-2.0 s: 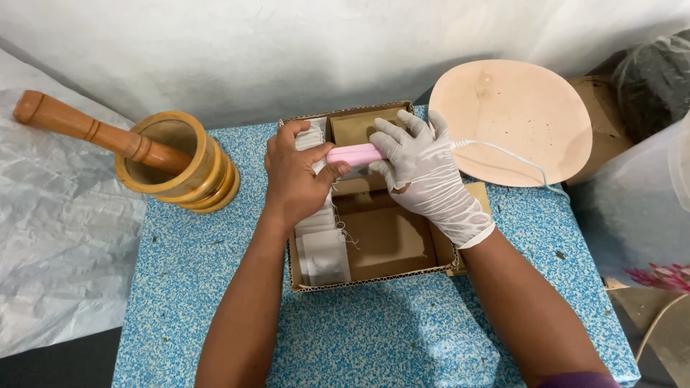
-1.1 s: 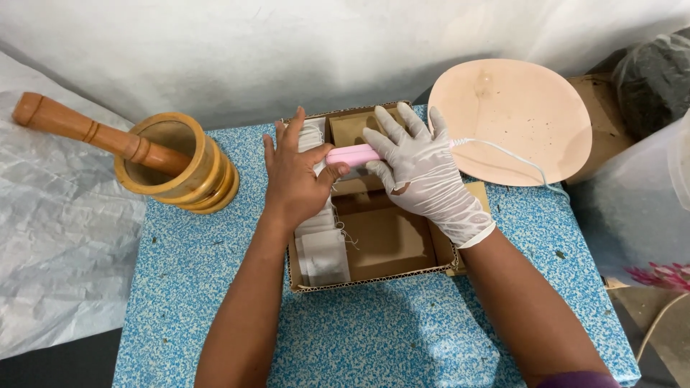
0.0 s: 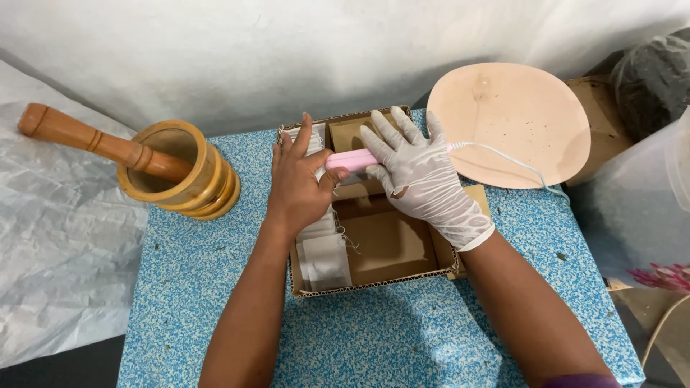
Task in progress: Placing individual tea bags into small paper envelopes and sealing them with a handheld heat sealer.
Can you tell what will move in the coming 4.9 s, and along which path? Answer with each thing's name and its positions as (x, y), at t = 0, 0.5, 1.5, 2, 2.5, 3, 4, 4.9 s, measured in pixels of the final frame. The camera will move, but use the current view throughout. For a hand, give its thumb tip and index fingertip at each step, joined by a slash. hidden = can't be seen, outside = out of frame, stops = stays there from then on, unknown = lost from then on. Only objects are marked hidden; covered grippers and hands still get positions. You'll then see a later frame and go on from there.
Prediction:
pink handheld heat sealer: (376, 157) (377, 158) (379, 159) (375, 162) (384, 144) (384, 145) (391, 158) (605, 221)
left hand: (352, 171)/(338, 165) (352, 171)/(337, 164) (354, 171)/(338, 160) (344, 188)/(331, 137) (331, 181)/(333, 139) (332, 171)/(331, 168) (355, 175)/(345, 124) (526, 203)/(535, 177)
right hand: (366, 169)/(360, 130) (367, 170)/(360, 130) (364, 172)/(373, 149) (364, 178)/(369, 153) (370, 160)/(382, 117) (370, 165)/(381, 121) (381, 177)/(378, 131) (533, 232)/(571, 187)

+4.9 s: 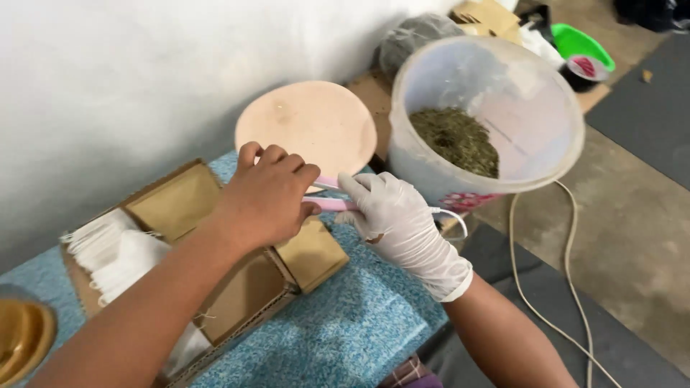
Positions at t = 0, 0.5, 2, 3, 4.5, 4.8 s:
pink handheld heat sealer: (350, 200) (388, 213) (334, 243) stops
small brown paper envelope: (310, 254) (310, 254) (239, 188) (82, 292) (87, 255) (80, 256)
left hand: (312, 206)/(312, 180) (355, 215)/(351, 192) (195, 189)/(198, 184) (76, 265)/(52, 247) (165, 266)/(104, 214) (154, 264)/(79, 217)
right hand: (332, 226)/(338, 178) (370, 235)/(379, 193) (287, 195)/(293, 147) (109, 248)/(77, 226) (127, 240)/(118, 211) (103, 230)/(103, 209)

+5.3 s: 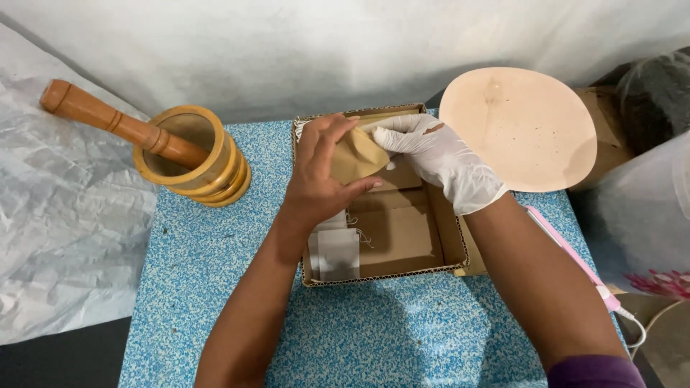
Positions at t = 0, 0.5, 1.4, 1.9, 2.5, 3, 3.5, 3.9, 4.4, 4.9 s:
small brown paper envelope: (357, 154) (357, 158) (356, 147) (355, 148) (359, 140) (361, 145) (357, 144) (359, 153) (358, 154) (351, 153)
left hand: (384, 182)/(356, 118) (378, 182)/(358, 131) (368, 176)/(342, 115) (372, 179)/(340, 117) (372, 188)/(335, 113) (370, 197)/(341, 115) (369, 188)/(340, 110) (365, 198)/(348, 123) (363, 192)/(347, 126) (376, 193)/(344, 123)
right hand: (369, 132)/(367, 131) (351, 135)/(353, 128) (363, 135)/(365, 124) (359, 148)/(363, 155) (367, 129)/(374, 131) (370, 145)/(379, 155) (368, 146)/(368, 147) (392, 150)/(385, 133) (381, 160)/(379, 127) (364, 166)/(359, 136)

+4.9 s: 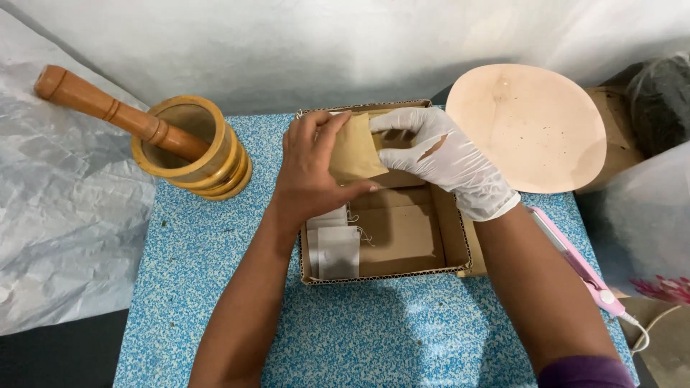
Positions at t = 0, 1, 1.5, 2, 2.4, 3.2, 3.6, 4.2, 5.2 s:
small brown paper envelope: (355, 148) (328, 133) (331, 133) (347, 145) (375, 152) (369, 158) (367, 154) (366, 154) (368, 161)
white tea bag with string: hidden hidden hidden (379, 134) (409, 143) (412, 117) (400, 115) (392, 114) (391, 121)
left hand: (380, 189)/(349, 116) (361, 163)/(317, 103) (359, 157)/(321, 106) (380, 189)/(343, 116) (402, 201)/(371, 120) (394, 190)/(363, 136) (391, 184)/(358, 128) (394, 186)/(355, 127) (396, 195)/(361, 131)
right hand: (369, 161)/(364, 130) (361, 172)/(347, 156) (355, 176)/(337, 156) (371, 153)/(370, 140) (416, 139)/(411, 126) (415, 119)/(421, 101) (407, 116)/(409, 102) (396, 122)/(399, 106) (390, 135)/(396, 110)

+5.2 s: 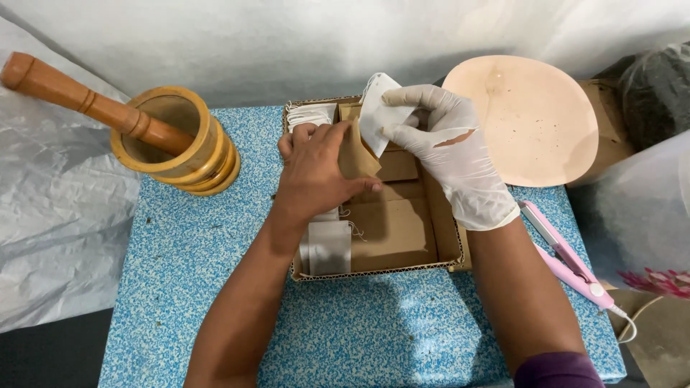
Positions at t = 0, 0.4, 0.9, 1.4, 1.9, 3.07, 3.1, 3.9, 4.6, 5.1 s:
white tea bag with string: (382, 112) (380, 112) (373, 127) (368, 131) (365, 135) (361, 135) (361, 135) hidden hidden hidden
left hand: (387, 189)/(351, 122) (386, 186)/(350, 122) (387, 185)/(349, 123) (387, 187)/(349, 122) (387, 185)/(348, 122) (386, 187)/(352, 123) (385, 187)/(352, 123) (377, 196)/(352, 120) (373, 187)/(352, 117) (374, 185)/(349, 118)
right hand: (380, 127)/(387, 101) (379, 133)/(384, 102) (367, 129)/(375, 95) (377, 134)/(374, 105) (372, 142)/(367, 120) (369, 154)/(367, 107) (368, 156)/(367, 107) (379, 161)/(372, 94) (378, 156)/(373, 80) (380, 157)/(373, 80)

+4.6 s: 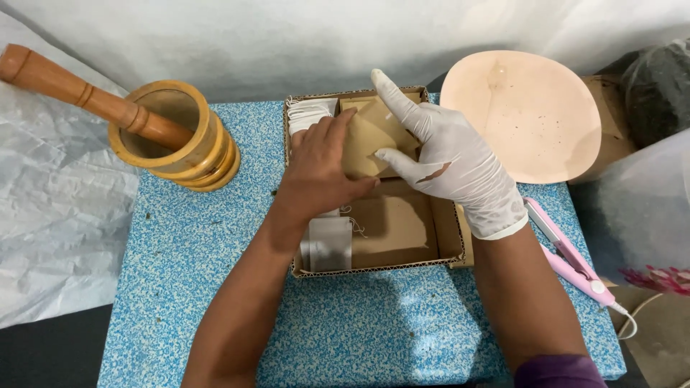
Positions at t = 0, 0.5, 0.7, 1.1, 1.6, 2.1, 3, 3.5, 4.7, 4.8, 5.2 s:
left hand: (376, 184)/(355, 113) (377, 182)/(352, 114) (388, 185)/(354, 108) (375, 181)/(356, 115) (376, 185)/(357, 115) (378, 184)/(354, 114) (382, 178)/(356, 113) (380, 180)/(359, 115) (386, 175)/(350, 112) (387, 175)/(343, 96) (366, 150)/(355, 123)
right hand: (382, 152)/(378, 75) (384, 153)/(378, 75) (389, 153)/(372, 83) (372, 167)/(359, 95) (379, 149)/(370, 83) (381, 147)/(380, 76) (385, 143)/(375, 86) (377, 155)/(378, 73) (385, 140)/(372, 87) (385, 136)/(369, 89) (395, 136)/(368, 98)

